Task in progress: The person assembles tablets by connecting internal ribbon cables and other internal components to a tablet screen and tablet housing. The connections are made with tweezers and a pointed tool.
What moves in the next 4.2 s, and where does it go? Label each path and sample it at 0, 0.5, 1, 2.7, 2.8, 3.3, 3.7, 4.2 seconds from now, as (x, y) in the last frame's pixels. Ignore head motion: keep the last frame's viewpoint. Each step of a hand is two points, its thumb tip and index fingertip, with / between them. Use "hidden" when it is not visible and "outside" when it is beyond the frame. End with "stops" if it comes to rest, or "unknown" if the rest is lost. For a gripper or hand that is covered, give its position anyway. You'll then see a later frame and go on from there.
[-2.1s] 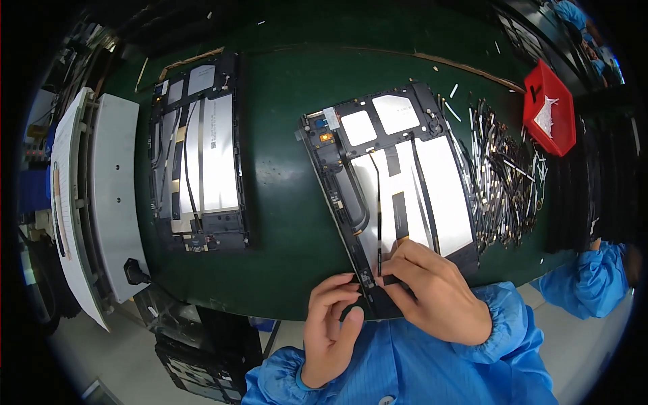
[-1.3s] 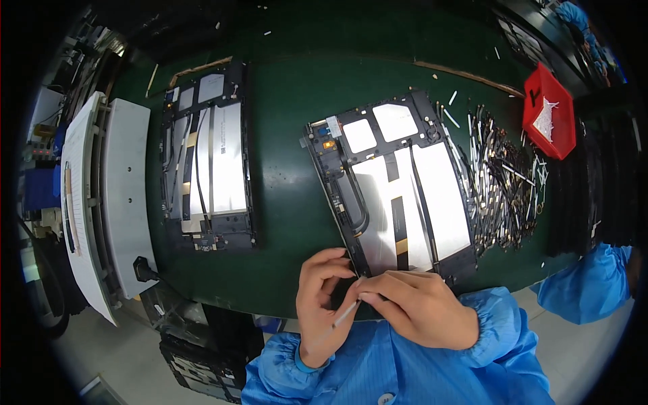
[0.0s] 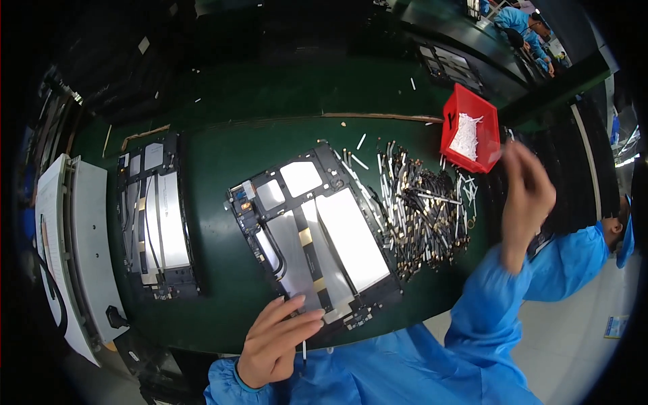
thin black ribbon cable: (305, 346) (297, 298) (294, 291) (304, 267) (303, 266) (300, 261) stops
left hand: (303, 336)/(316, 322) (306, 298)/(295, 293) (298, 289)/(292, 284) (304, 260)/(297, 259) (303, 261)/(297, 255) (312, 316)/(302, 268) (298, 267)/(298, 235) (308, 304)/(261, 269)
right hand: (514, 156)/(512, 145) (345, 320)/(337, 308) (333, 317)/(321, 308) (329, 322)/(320, 313) (328, 322)/(319, 313) (338, 342)/(335, 325) (318, 357)/(315, 306) (374, 263)/(390, 233)

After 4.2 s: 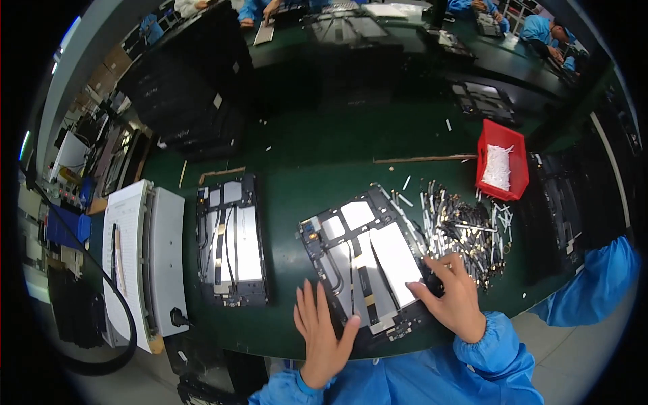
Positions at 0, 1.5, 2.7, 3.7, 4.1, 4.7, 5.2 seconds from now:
tablet screen assembly: (362, 265) (348, 26) stops
stack of tablet screen assemblies: (555, 208) (555, 208) (533, 219) (564, 247) (436, 234) (357, 277) (361, 270)
tablet screen assembly: hidden hidden (543, 213) (574, 246) (432, 222) (356, 272) (360, 265)
left hand: (357, 319)/(320, 289) (334, 224)/(328, 205) (557, 236)/(517, 231) (566, 302)/(530, 262) (401, 322)/(408, 309) (345, 349)/(318, 323) (335, 341)/(322, 315)
right hand: (415, 286)/(429, 260) (394, 23)/(399, 33) (569, 267)/(561, 258) (575, 324)/(575, 309) (558, 253)/(540, 261) (503, 105)/(510, 110) (507, 65)/(521, 70)

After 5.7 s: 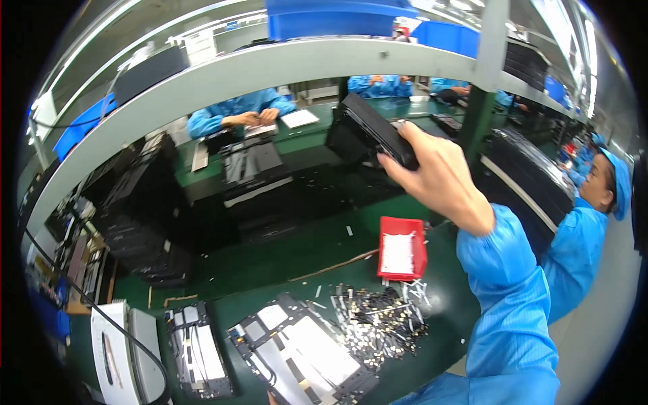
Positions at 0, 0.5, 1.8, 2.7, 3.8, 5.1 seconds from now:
tablet screen assembly: (370, 137) (594, 126) hidden hidden hidden hidden
thin black ribbon cable: hidden hidden hidden hidden (314, 372) (299, 387)
left hand: outside/(280, 389) outside/(280, 388) outside outside outside outside
right hand: (390, 161)/(404, 139) (629, 182)/(627, 168) (427, 315)/(427, 302) outside outside/(320, 403) outside

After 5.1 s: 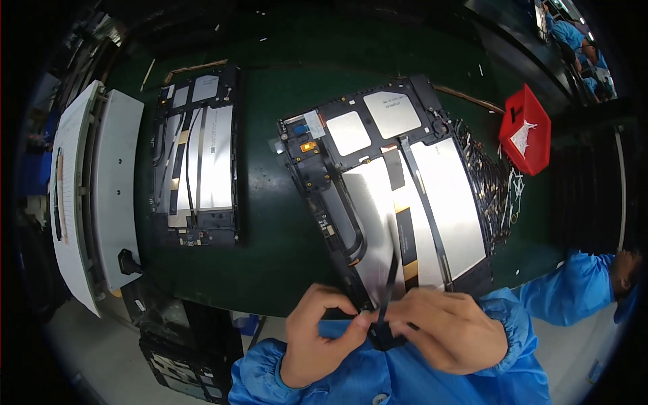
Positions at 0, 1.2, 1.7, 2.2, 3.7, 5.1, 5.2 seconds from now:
tablet screen assembly: (390, 208) (390, 208) (390, 208) (390, 208) (390, 208) outside outside
thin black ribbon cable: (392, 268) (354, 336) (362, 276) (344, 284) (383, 226) hidden hidden
left hand: (367, 316)/(352, 309) (378, 343)/(379, 308) (377, 290)/(375, 278) (379, 286)/(379, 274) (377, 300)/(378, 211) (329, 246)/(292, 201) (328, 245)/(296, 201)
right hand: (394, 333)/(387, 318) (551, 158)/(552, 146) (408, 325)/(404, 315) (406, 324)/(395, 308) (398, 361)/(390, 315) outside outside

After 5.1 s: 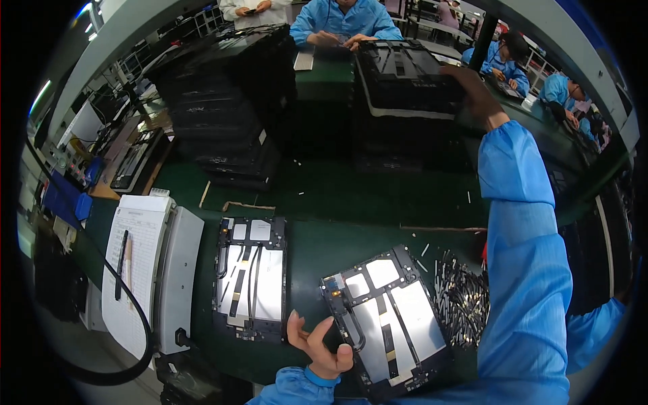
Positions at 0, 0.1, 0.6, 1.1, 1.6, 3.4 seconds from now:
tablet screen assembly: (405, 69) (408, 73) (423, 99) hidden hidden hidden
thin black ribbon cable: hidden hidden hidden hidden (431, 398) (371, 336)
left hand: (347, 348)/(324, 320) (346, 347)/(326, 320) (329, 357)/(317, 333) (386, 382)/(381, 374) outside/(416, 395) (367, 378)/(359, 374)
right hand: (447, 69)/(440, 70) (447, 77)/(443, 81) (462, 303)/(474, 298) (496, 287)/(493, 283) outside/(438, 391) (383, 383)/(382, 374)

